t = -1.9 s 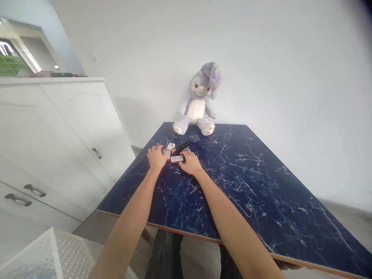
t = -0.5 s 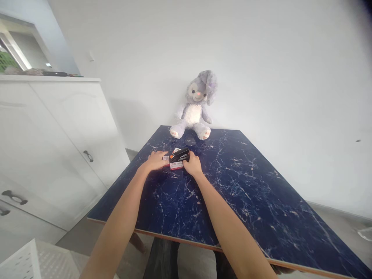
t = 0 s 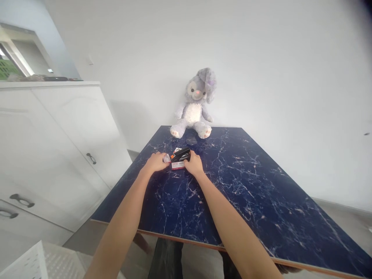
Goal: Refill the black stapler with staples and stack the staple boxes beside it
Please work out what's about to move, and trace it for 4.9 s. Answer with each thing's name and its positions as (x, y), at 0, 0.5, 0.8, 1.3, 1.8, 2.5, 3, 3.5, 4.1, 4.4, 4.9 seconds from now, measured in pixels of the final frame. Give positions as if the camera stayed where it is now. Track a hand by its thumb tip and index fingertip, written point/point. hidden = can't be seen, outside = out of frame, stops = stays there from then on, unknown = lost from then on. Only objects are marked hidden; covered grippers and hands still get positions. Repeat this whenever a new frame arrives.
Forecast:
red and white staple box: (178, 165) (178, 165) (181, 165) (186, 163) stops
red and white staple box: hidden (165, 168) (168, 167) (172, 168) (176, 168) (176, 168) (176, 168) (177, 169) (176, 168) (176, 166) (176, 170)
left hand: (169, 164)/(167, 157) (168, 160)/(161, 155) (167, 159)/(164, 154) (171, 162)/(169, 158) (170, 158)/(169, 158) (167, 157)/(171, 153) (167, 158)/(172, 154) (182, 158)/(180, 149) (180, 158)/(179, 150) (183, 156)/(183, 151) (183, 160)/(184, 155)
right hand: (187, 160)/(188, 152) (190, 157)/(190, 154) (185, 169)/(184, 168) (192, 166)/(188, 165) stops

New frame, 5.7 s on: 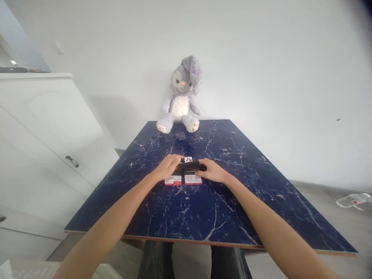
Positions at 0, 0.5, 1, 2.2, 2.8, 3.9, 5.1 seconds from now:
left hand: (180, 158)/(185, 159) (180, 158)/(185, 158) (175, 154)/(183, 155) (178, 156)/(183, 156) (179, 157)/(184, 156) (177, 157)/(182, 155) (174, 155)/(176, 148)
right hand: (198, 173)/(197, 171) (197, 173)/(195, 170) (197, 173)/(196, 170) (198, 173)/(195, 170) (198, 173)/(196, 171) (206, 172)/(206, 170) (191, 180)/(190, 176)

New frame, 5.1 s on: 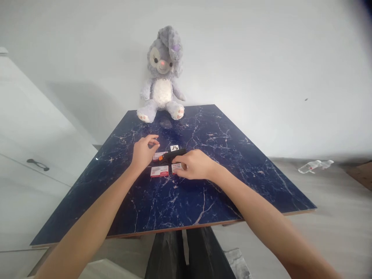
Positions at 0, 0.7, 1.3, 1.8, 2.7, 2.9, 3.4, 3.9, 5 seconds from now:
red and white staple box: (177, 167) (172, 160) (173, 148) (168, 148) (167, 141) (169, 142) (188, 168) stops
left hand: (157, 146)/(159, 138) (153, 142)/(155, 134) (164, 149)/(169, 144) (160, 143)/(162, 143) (166, 147)/(159, 135) (168, 149)/(162, 133) (168, 154)/(170, 137) (160, 144)/(164, 141) (157, 143)/(158, 137)
right hand: (177, 170)/(176, 166) (173, 169)/(167, 152) (180, 156)/(177, 142) (179, 154)/(177, 139) (182, 145)/(184, 139) (181, 145)/(181, 144) (178, 160)/(174, 142) (181, 160)/(178, 160) (164, 184)/(164, 174)

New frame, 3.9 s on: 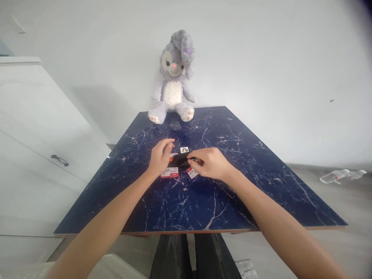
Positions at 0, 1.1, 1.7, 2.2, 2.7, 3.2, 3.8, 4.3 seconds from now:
red and white staple box: (170, 173) (168, 175) (171, 185) (173, 196) (174, 187) (190, 150) (191, 152) (180, 148)
left hand: (172, 145)/(175, 142) (168, 144)/(169, 139) (165, 142)/(167, 138) (166, 142)/(169, 139) (166, 142)/(169, 140) (175, 152)/(181, 145) (180, 152)/(183, 147) (172, 145)/(173, 142)
right hand: (192, 162)/(189, 162) (174, 185)/(175, 175) (174, 197)/(165, 184) (176, 212)/(168, 186) (175, 199)/(176, 183) (184, 157)/(188, 145) (184, 159)/(188, 149) (186, 155)/(186, 144)

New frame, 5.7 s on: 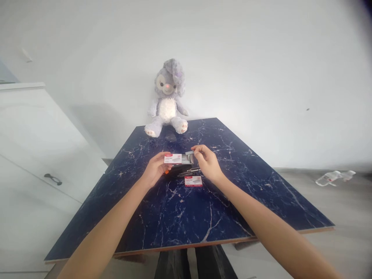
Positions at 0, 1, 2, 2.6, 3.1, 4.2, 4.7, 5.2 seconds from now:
red and white staple box: (173, 159) (168, 153) (174, 160) (173, 157) (180, 160) (174, 175) (176, 196) (176, 196)
silver strip of staples: (191, 156) (176, 194) (186, 159) hidden hidden hidden hidden hidden
left hand: (170, 159)/(170, 155) (166, 156)/(165, 152) (169, 160)/(170, 156) (164, 156)/(168, 153) (173, 164)/(174, 157) (173, 168)/(169, 169) (176, 172)/(167, 179) (175, 175)/(176, 168)
right hand: (196, 152)/(195, 156) (185, 167)/(185, 171) (189, 160)/(188, 159) (194, 151)/(189, 155) (191, 154)/(187, 152) (202, 151)/(195, 152) (205, 153)/(203, 150) (198, 153)/(198, 151)

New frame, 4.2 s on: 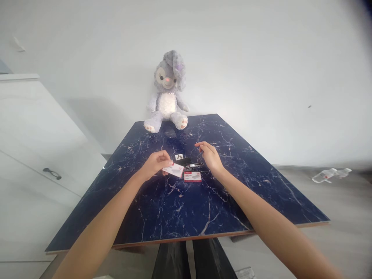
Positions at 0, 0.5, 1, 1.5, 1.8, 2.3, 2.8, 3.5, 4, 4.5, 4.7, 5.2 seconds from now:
black stapler: (183, 163) (181, 164) (177, 164) (175, 163) (175, 162) (175, 163) (175, 163) (172, 164) (173, 164) (171, 167) (174, 163) (176, 161)
red and white staple box: (174, 170) (175, 190) stops
left hand: (173, 163)/(169, 163) (176, 167)/(166, 174) (174, 170)/(175, 163) (167, 168)/(168, 162) (168, 168)/(168, 163) (169, 168)/(168, 164) (170, 170)/(169, 165) (169, 175)/(166, 170) (168, 175)/(170, 166) (169, 174)/(173, 162) (172, 174)/(175, 162) (173, 174)/(179, 157)
right hand: (202, 146)/(195, 147) (205, 148)/(203, 146) (198, 148)/(198, 146) (190, 164)/(188, 160) (188, 165)/(186, 161) (188, 165)/(186, 162) (189, 166)/(187, 164) (200, 159)/(196, 157) (188, 151)/(190, 153) (179, 159)/(185, 149) (177, 163)/(183, 149) (178, 169)/(184, 149)

